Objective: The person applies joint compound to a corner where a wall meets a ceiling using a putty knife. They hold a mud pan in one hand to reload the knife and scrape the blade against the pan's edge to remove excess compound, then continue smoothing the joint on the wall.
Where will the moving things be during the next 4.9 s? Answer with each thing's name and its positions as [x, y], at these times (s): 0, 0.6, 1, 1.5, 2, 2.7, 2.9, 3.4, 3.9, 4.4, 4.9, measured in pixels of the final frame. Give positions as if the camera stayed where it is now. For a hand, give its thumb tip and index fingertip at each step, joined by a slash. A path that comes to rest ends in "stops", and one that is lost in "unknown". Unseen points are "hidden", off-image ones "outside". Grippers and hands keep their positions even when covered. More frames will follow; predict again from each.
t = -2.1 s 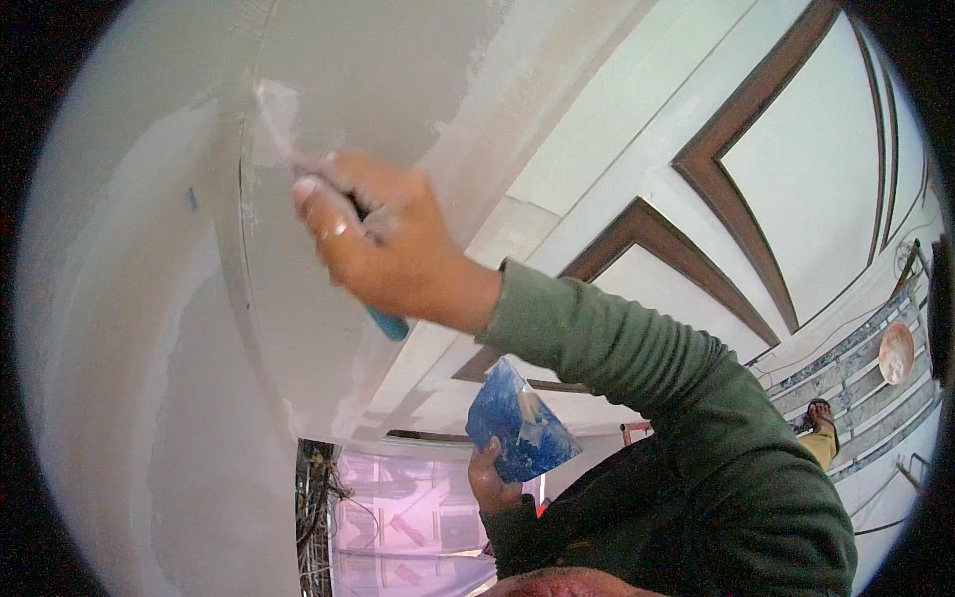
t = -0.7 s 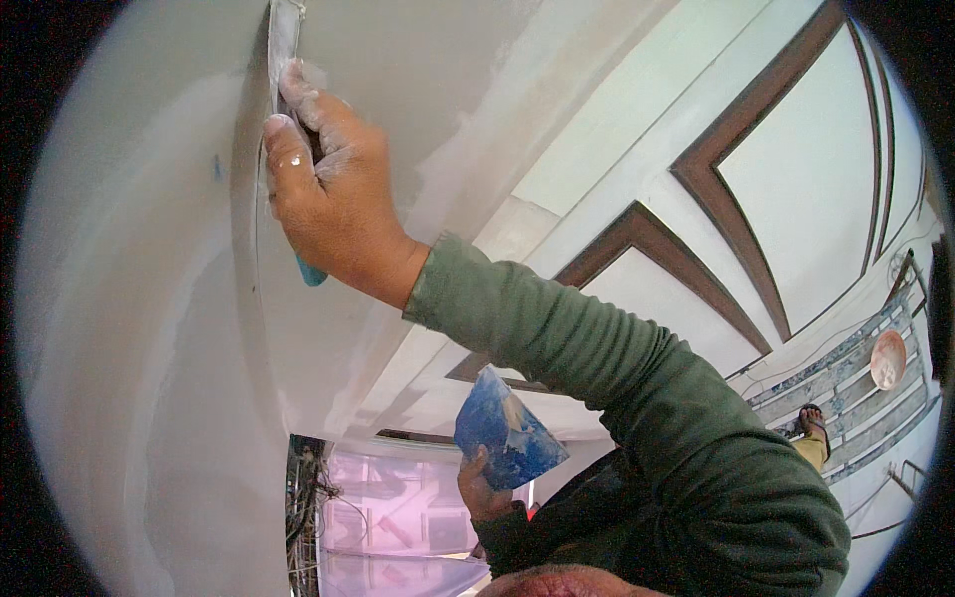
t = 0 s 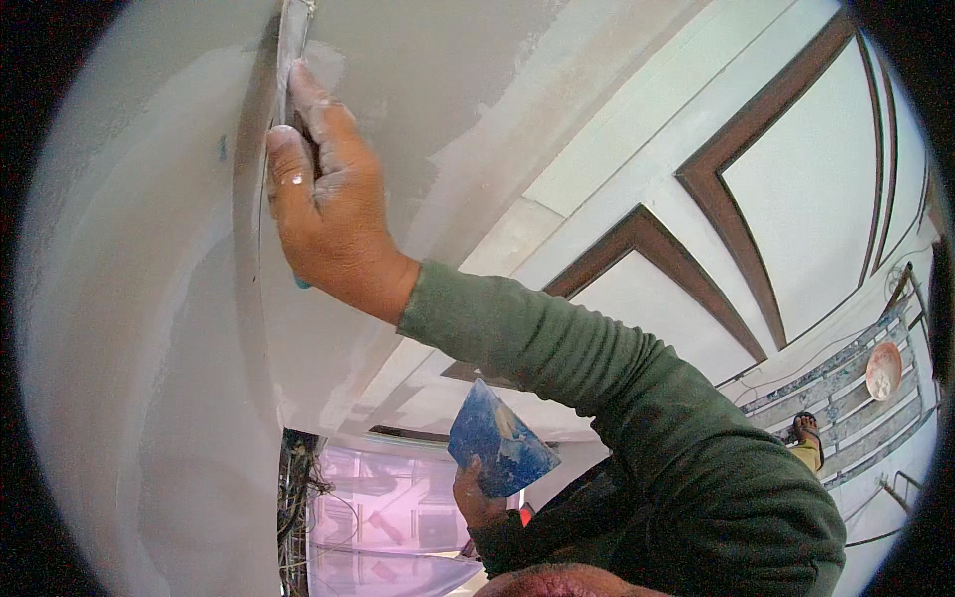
putty knife with teal handle: [294, 127] [300, 196] [313, 95] [310, 173] [355, 88] [264, 184] [313, 146] [291, 159] [348, 118] [351, 139] [455, 61]
flat blue mud plate: [498, 440] [507, 433] [507, 431] [504, 435] [513, 432] [505, 438] [504, 440] [506, 438] [507, 438] [512, 430] [520, 423]
left hand: [476, 457]/[479, 443] [481, 451]/[484, 432] [483, 447]/[486, 430] [478, 452]/[480, 436] [487, 450]/[490, 431] [484, 456]/[484, 437] [478, 458]/[479, 441] [483, 454]/[484, 436] [482, 455]/[485, 435] [488, 446]/[489, 429] [493, 438]/[499, 419]
right hand: [278, 131]/[315, 56] [301, 191]/[286, 142] [316, 50]/[306, 25] [313, 176]/[310, 132] [334, 84]/[324, 59] [273, 177]/[274, 147] [311, 144]/[307, 115] [286, 155]/[281, 131] [338, 125]/[333, 81] [341, 130]/[326, 113] outside

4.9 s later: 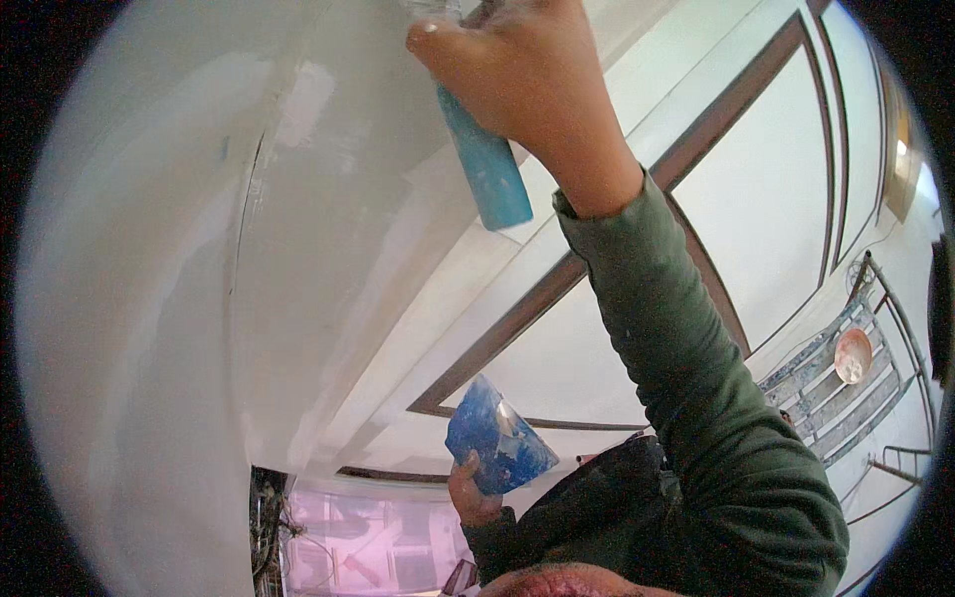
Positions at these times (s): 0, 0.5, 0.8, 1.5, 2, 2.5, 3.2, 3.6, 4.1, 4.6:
putty knife with teal handle: [452, 82] [424, 60] [417, 86] [380, 127] [420, 80] [402, 105] [380, 280] [519, 383] [529, 413] [566, 401]
flat blue mud plate: [495, 437] [494, 420] [496, 419] [491, 414] [488, 413] [490, 411] [483, 417] [480, 410] [504, 401] [535, 397]
left hand: [470, 452]/[475, 435] [469, 437]/[473, 414] [469, 435]/[475, 410] [466, 432]/[469, 411] [460, 426]/[468, 410] [462, 423]/[469, 411] [455, 430]/[463, 408] [445, 430]/[470, 398] [478, 413]/[499, 386] [503, 406]/[520, 393]
right hand: [431, 14]/outside [395, 8]/[414, 15] [389, 49]/[404, 43] [342, 85]/[369, 81] [379, 11]/[406, 18] [364, 52]/[389, 39] [348, 241]/[332, 196] [540, 387]/[503, 360] [541, 424]/[517, 398] [571, 391]/[563, 407]

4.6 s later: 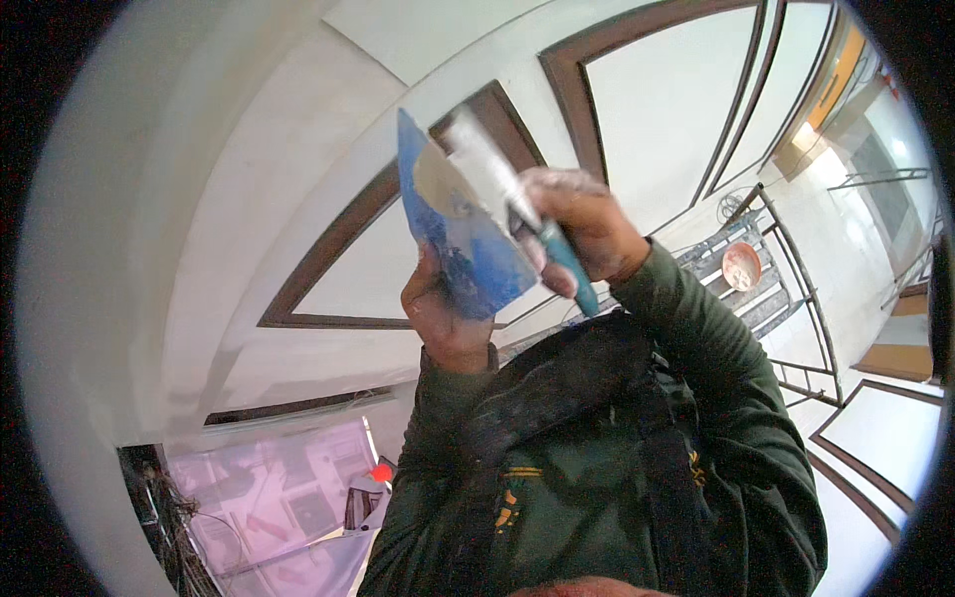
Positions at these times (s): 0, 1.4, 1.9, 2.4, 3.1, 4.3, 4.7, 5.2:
putty knife with teal handle: [525, 212] [581, 205] [594, 214] [574, 270] [560, 163] hidden hidden hidden
flat blue mud plate: [458, 227] [419, 231] [399, 237] [405, 238] [377, 273] [374, 315] [369, 313] [366, 321]
left hand: [410, 246]/[438, 221] [386, 259]/[365, 229] [366, 265]/[354, 223] [379, 268]/[362, 219] [351, 291]/[349, 268] [350, 344]/[363, 319] [348, 340]/[367, 323] [341, 345]/[353, 325]
right hand: [535, 195]/[518, 223] [596, 198]/[584, 197] [612, 196]/[603, 216] [575, 249]/[575, 277] [595, 160]/[554, 200] unknown

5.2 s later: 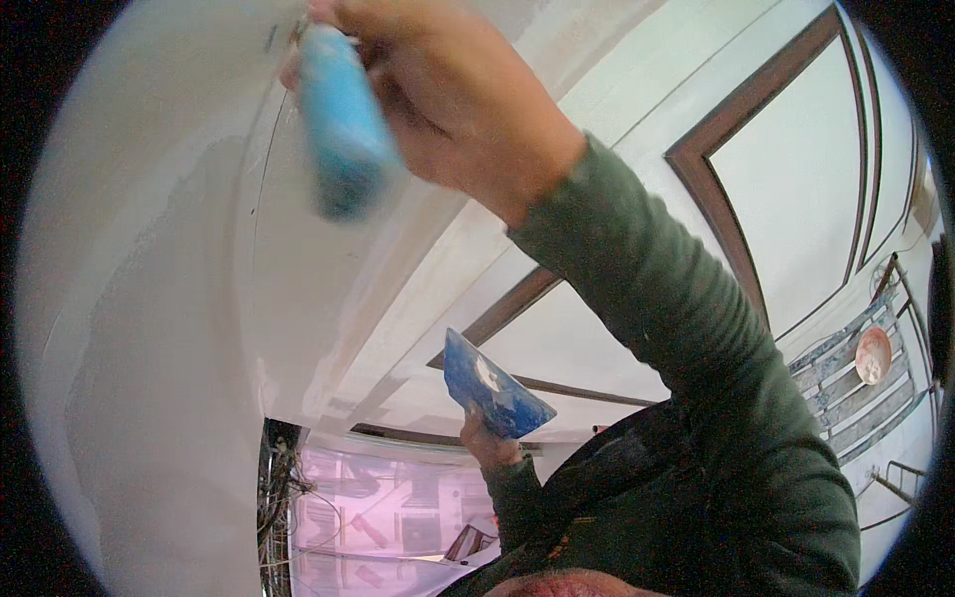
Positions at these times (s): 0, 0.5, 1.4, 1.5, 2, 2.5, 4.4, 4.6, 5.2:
putty knife with teal handle: [328, 63] [317, 85] [376, 93] [359, 103] [266, 184] [343, 114] [359, 147] [357, 179] [536, 317]
flat blue mud plate: [492, 388] [494, 392] [496, 401] [494, 405] [479, 423] [483, 416] [509, 364] [511, 363] [509, 344]
left hand: [469, 402]/[482, 389] [474, 406]/[485, 391] [480, 418]/[482, 399] [479, 420]/[484, 406] [465, 439]/[469, 423] [467, 432]/[472, 414] [484, 374]/[500, 354] [485, 376]/[502, 352] [483, 360]/[511, 337]
right hand: [333, 5]/[309, 42] [329, 31]/[318, 65] [367, 53]/[364, 47] [342, 49]/[335, 59] [257, 198]/[265, 163] [327, 103]/[334, 72] [334, 115]/[366, 103] [333, 153]/[342, 125] [550, 322]/[523, 302]

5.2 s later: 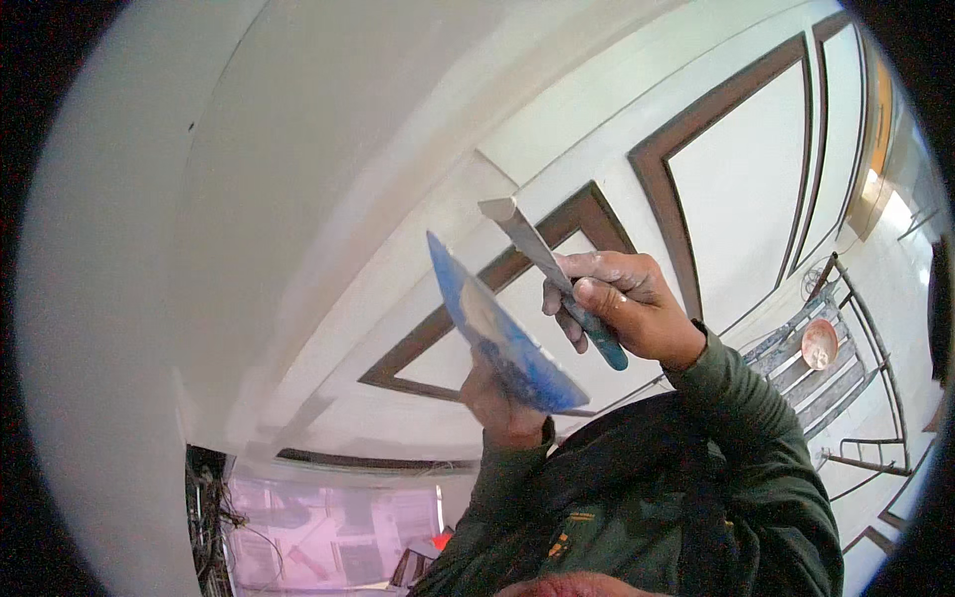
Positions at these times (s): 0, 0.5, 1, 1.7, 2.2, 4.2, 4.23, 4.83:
putty knife with teal handle: [561, 284] [555, 311] [614, 281] [605, 286] [603, 286] [259, 1] outside outside
flat blue mud plate: [495, 333] [531, 318] [501, 324] [486, 328] [477, 345] [426, 415] stops
left hand: [465, 354]/[496, 325] [501, 332]/[523, 306] [472, 355]/[464, 322] [473, 363]/[441, 334] [466, 381]/[433, 348] [415, 445]/[394, 420] [415, 445]/[393, 421] [416, 451]/[394, 428]
right hand: [582, 287]/[542, 268] [573, 315]/[543, 292] [638, 294]/[601, 279] [619, 288]/[593, 282] [619, 296]/[592, 284] outside outside unknown

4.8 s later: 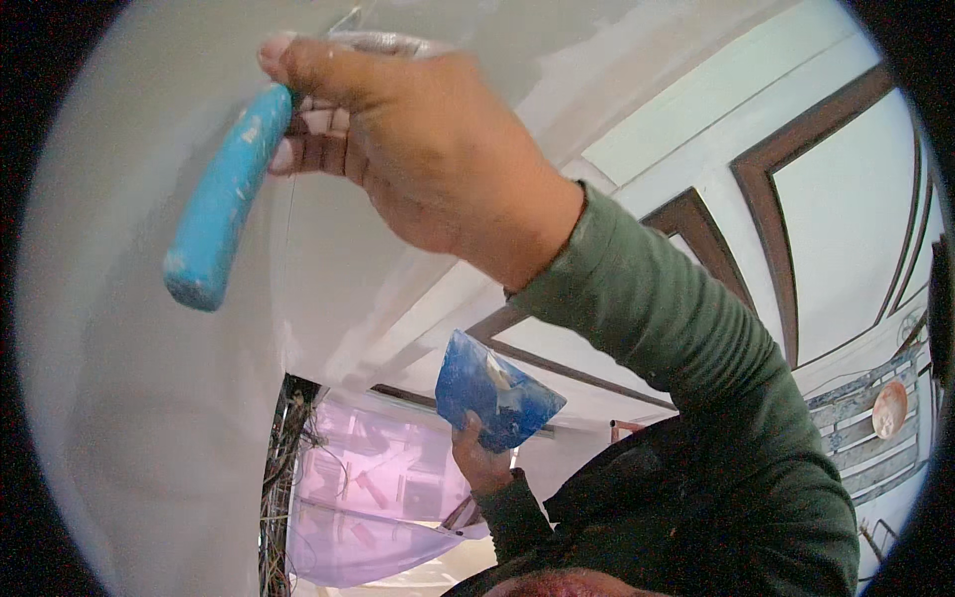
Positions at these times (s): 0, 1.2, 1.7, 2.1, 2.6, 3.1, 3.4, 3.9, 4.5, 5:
putty knife with teal handle: [269, 112] [352, 164] [285, 123] [399, 185] [385, 136] [340, 221] [391, 164] [361, 259] [523, 344] [616, 333]
flat blue mud plate: [494, 393] [505, 387] [501, 390] [502, 387] [503, 393] [502, 396] [503, 389] [502, 383] [519, 358] [536, 355]
left hand: [478, 415]/[468, 392] [485, 411]/[477, 386] [484, 412]/[475, 390] [480, 408]/[476, 385] [479, 409]/[478, 390] [484, 415]/[481, 398] [481, 408]/[481, 388] [479, 403]/[481, 383] [493, 381]/[503, 357] [509, 384]/[509, 353]
right hand: [281, 43]/[279, 79] [338, 110]/[330, 127] [305, 63]/[308, 97] [384, 187]/[391, 119] [368, 128]/[378, 87] [337, 238]/[338, 188] [378, 186]/[383, 114] [364, 271]/[355, 242] [545, 362]/[519, 342] [631, 350]/[610, 342]

